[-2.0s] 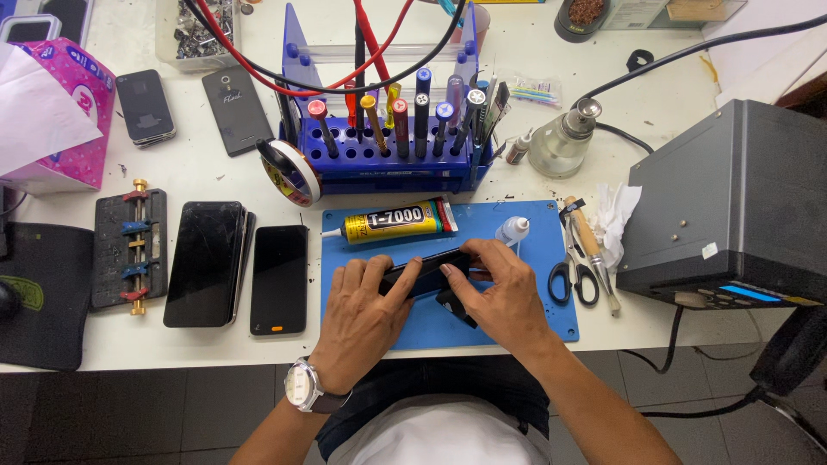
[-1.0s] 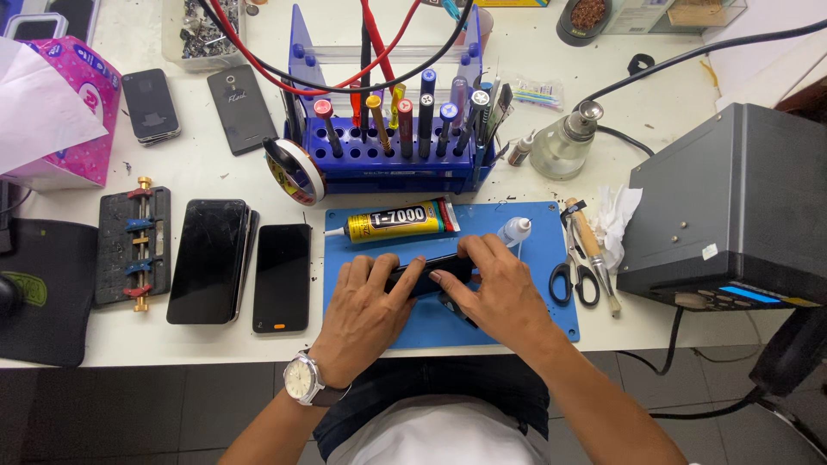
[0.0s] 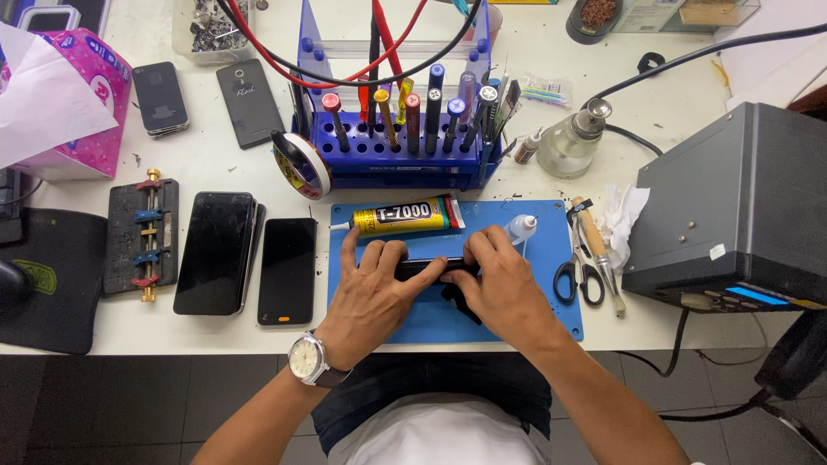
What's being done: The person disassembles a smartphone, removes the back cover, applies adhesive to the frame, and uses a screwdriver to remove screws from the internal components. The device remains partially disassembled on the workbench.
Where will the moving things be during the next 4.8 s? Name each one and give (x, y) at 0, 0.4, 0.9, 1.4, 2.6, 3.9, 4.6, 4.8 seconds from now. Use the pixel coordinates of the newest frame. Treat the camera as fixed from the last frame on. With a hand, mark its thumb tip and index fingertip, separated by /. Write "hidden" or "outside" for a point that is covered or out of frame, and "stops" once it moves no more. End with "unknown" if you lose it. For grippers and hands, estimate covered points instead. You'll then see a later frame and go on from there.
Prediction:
black phone back cover: (429, 273) (429, 270) (432, 275) (423, 276) (431, 274) (412, 270) (415, 266) (418, 263)
left hand: (409, 277)/(440, 255) (432, 290)/(443, 248) (440, 299)/(446, 250) (454, 290)/(433, 245) (462, 293)/(461, 215) (459, 264)/(450, 210) (445, 255)/(439, 192) (441, 260)/(449, 202)
right hand: (452, 271)/(468, 264) (455, 259)/(467, 252) (459, 258)/(469, 255) (458, 278)/(454, 218) (460, 265)/(464, 204) (466, 242)/(459, 219) (470, 239)/(462, 219) (469, 253)/(467, 223)

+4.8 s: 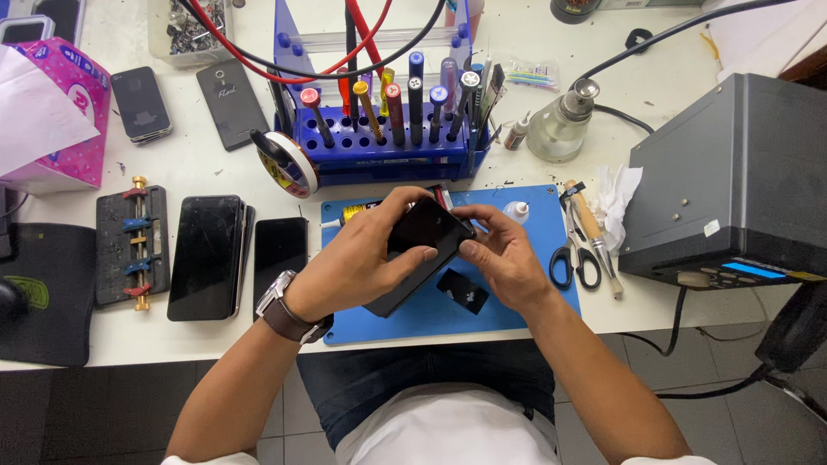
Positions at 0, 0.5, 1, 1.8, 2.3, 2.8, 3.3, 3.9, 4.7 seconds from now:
black smartphone body: (413, 256) (440, 266) (426, 275) (415, 269) stops
black phone back cover: (408, 254) (431, 281) (414, 316) (401, 320) (405, 313) stops
small black pry card: (463, 291) (463, 291) (474, 288) (492, 283) (398, 272) (372, 272) (377, 284) (368, 271) (371, 275)
left hand: (430, 250)/(435, 191) (439, 286)/(467, 260) (423, 326)/(426, 325) (413, 330)/(411, 332) (384, 317)/(385, 306) (372, 313)/(362, 301) (374, 310)/(363, 300) (372, 302)/(362, 300) (364, 302)/(364, 299)
right hand: (460, 242)/(457, 212) (465, 294)/(473, 252) (475, 312)/(471, 261) (489, 294)/(486, 276) (404, 287)/(384, 257) (375, 275)/(358, 254) (377, 283)/(366, 257) (367, 267)/(366, 265) (367, 275)/(370, 275)

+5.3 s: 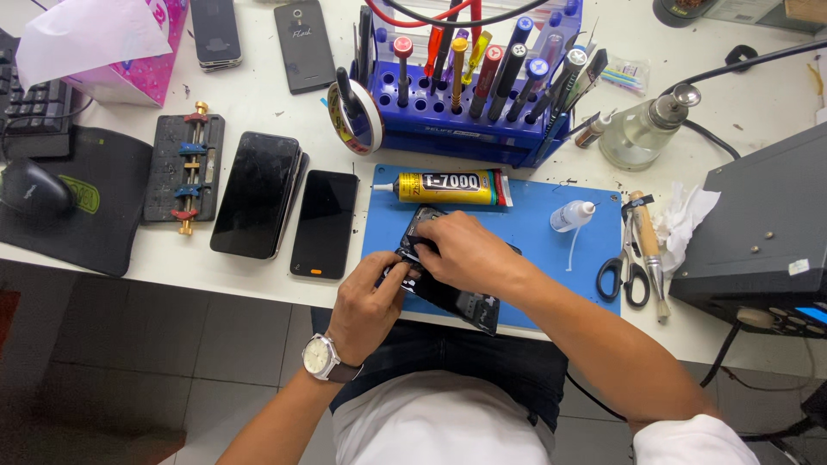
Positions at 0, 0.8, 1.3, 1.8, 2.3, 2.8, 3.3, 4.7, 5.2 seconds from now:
black phone back cover: (447, 292) (448, 291) (445, 288) (454, 279) (461, 274) (459, 278) stops
small black pry card: (421, 244) (421, 245) (488, 246) (548, 263) (558, 273) stops
small translucent dropper bottle: (571, 216) (571, 216) (571, 216) (571, 216) (575, 216) (582, 251) (579, 293) (575, 222) (574, 220)
left hand: (402, 272)/(408, 267) (408, 270)/(407, 265) (418, 277)/(413, 262) (483, 313)/(481, 284) (512, 309)/(501, 282) (509, 309)/(497, 287) (507, 310)/(498, 286) (493, 316)/(490, 291) (494, 314)/(488, 287)
right hand: (422, 245)/(424, 254) (419, 247)/(427, 256) (477, 237)/(481, 237) (545, 255)/(550, 251) (556, 227)/(583, 204) (569, 265)/(580, 226) (568, 304)/(579, 268) (560, 231)/(582, 211) (546, 278)/(570, 255)

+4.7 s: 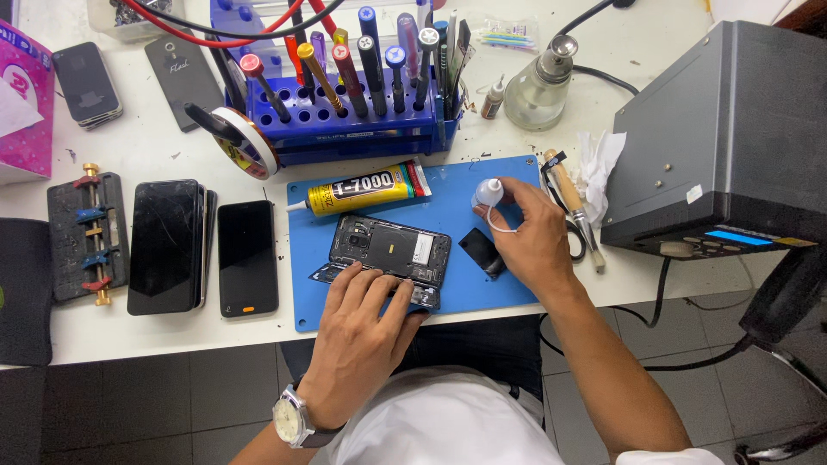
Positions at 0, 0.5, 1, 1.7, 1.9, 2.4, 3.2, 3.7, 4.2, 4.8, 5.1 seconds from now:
small black pry card: (482, 252) (481, 247) (482, 246) (418, 250) (357, 253) (337, 251) (342, 252) (341, 255) (358, 258) (347, 257) (329, 252)
left hand: (420, 311)/(411, 287) (421, 309)/(410, 284) (414, 311)/(406, 285) (359, 304)/(351, 285) (343, 299)/(331, 284) (360, 306)/(345, 289) (382, 314)/(347, 290) stops
right hand: (477, 208)/(493, 183) (475, 257)/(495, 228) (479, 247)/(493, 240) (426, 243)/(420, 235) (361, 245)/(366, 246) (341, 247)/(347, 250) (343, 251)/(349, 252) (339, 257)/(347, 255) (352, 260)/(360, 259) (347, 255)/(348, 256) (331, 251)/(338, 253)

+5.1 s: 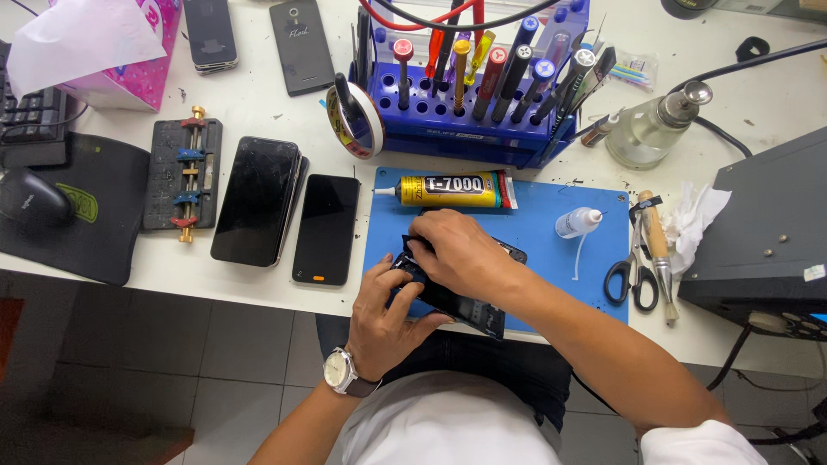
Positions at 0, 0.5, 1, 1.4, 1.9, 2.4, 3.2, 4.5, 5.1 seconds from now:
black phone back cover: (450, 296) (452, 294) (453, 293) (453, 293) (452, 287) (455, 274) (457, 282) (456, 246) (430, 260)
small black pry card: (417, 244) (412, 242) (410, 244) (418, 245) (429, 247) (451, 245) (448, 244) hidden hidden
left hand: (453, 313)/(421, 288) (454, 312)/(419, 277) (451, 307)/(412, 278) (450, 309)/(412, 277) (441, 291)/(398, 244) (435, 271)/(416, 248) (412, 270)/(409, 268) (413, 267)/(401, 219) (403, 257)/(377, 204)
right hand: (414, 243)/(419, 245) (412, 239)/(414, 242) (413, 244)/(424, 253) (424, 251)/(439, 260) (430, 252)/(431, 256) (440, 247)/(437, 249) (436, 249)/(433, 242) (498, 256)/(490, 262) (445, 306)/(468, 242)

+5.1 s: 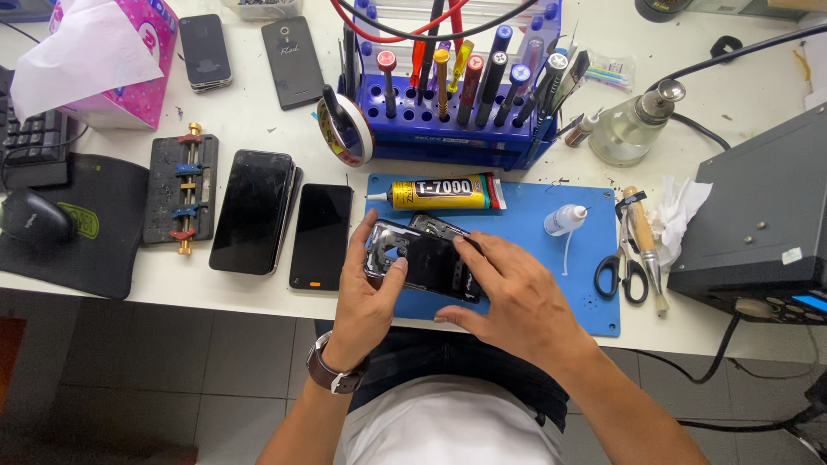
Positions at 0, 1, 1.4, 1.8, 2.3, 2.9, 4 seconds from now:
black phone back cover: (421, 261) (445, 248) (458, 246) (450, 246) stops
small black pry card: hidden hidden hidden (500, 204) (516, 227) (451, 238) hidden
yellow T-7000 glue tube: (443, 192) (446, 191) (442, 200) (426, 207) (432, 217) (382, 212) (347, 230)
black phone with orange sticker: (320, 238) (320, 238) (320, 238) (320, 238) (320, 238) (320, 232) (304, 229)
left hand: (395, 260)/(369, 209) (443, 212)/(440, 178) (427, 223)/(424, 187) (415, 239)/(402, 199) (414, 235)/(411, 200) (351, 244)/(343, 229) (372, 248)/(361, 220)
right hand: (438, 305)/(458, 242) (458, 285)/(460, 228) (458, 275)/(472, 221) (457, 239)/(486, 186) (479, 220)/(490, 199) (424, 239)/(413, 239) (390, 282)/(391, 262)

